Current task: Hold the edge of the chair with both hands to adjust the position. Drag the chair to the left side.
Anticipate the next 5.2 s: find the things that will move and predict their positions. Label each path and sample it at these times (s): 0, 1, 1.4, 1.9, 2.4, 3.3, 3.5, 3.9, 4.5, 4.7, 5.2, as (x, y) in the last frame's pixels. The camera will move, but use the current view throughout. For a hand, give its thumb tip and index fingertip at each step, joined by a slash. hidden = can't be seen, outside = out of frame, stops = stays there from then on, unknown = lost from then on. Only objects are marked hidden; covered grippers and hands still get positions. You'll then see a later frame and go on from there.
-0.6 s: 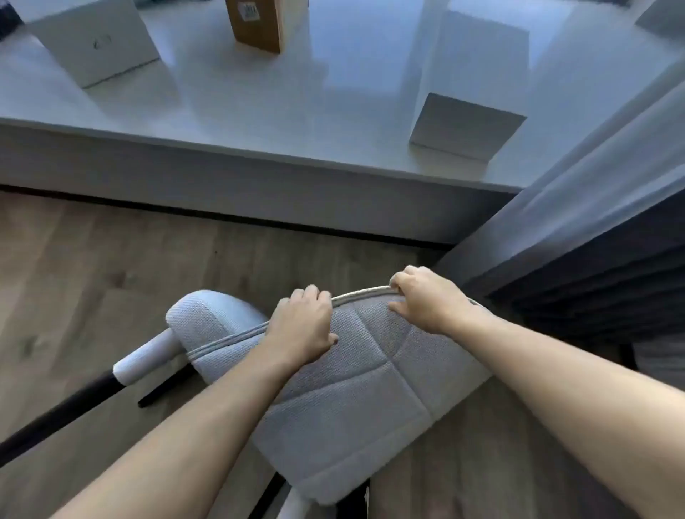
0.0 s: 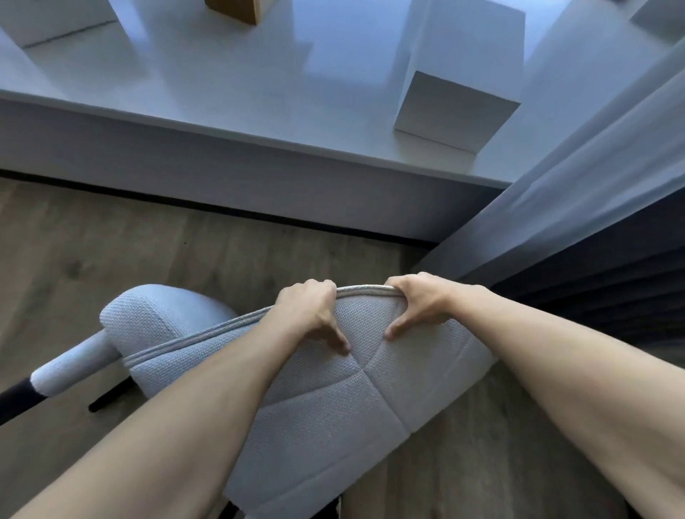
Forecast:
light grey upholstered chair: (316, 391) (219, 450) outside outside outside outside outside outside outside outside outside
left hand: (352, 353)/(327, 306) (250, 422)/(211, 346) outside/(39, 508) outside outside outside outside outside outside outside unknown
right hand: (383, 337)/(386, 305) (360, 387)/(410, 329) outside/(419, 493) unknown

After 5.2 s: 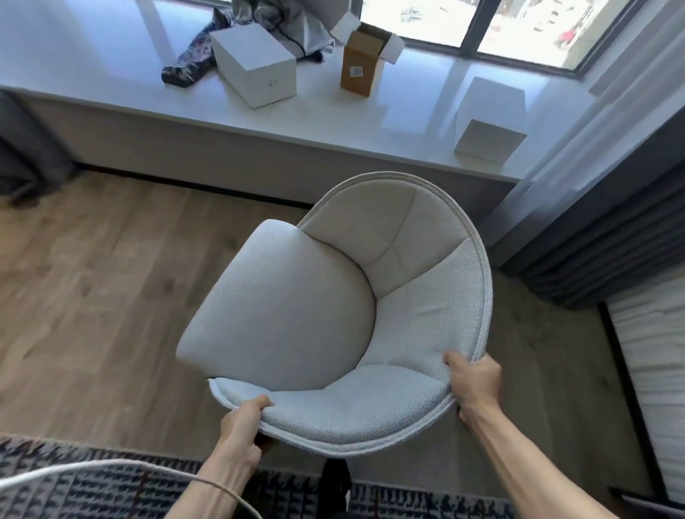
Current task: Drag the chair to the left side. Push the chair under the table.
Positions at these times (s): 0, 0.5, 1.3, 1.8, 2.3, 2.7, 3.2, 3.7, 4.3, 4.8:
light grey upholstered chair: (353, 316) (256, 281) (92, 190) outside outside outside outside outside outside outside
left hand: (276, 406)/(272, 406) (180, 373)/(186, 376) (11, 275)/(23, 289) outside outside outside outside outside outside outside
right hand: (446, 355)/(449, 351) (348, 311)/(350, 307) (179, 194)/(177, 198) outside outside outside outside outside outside outside

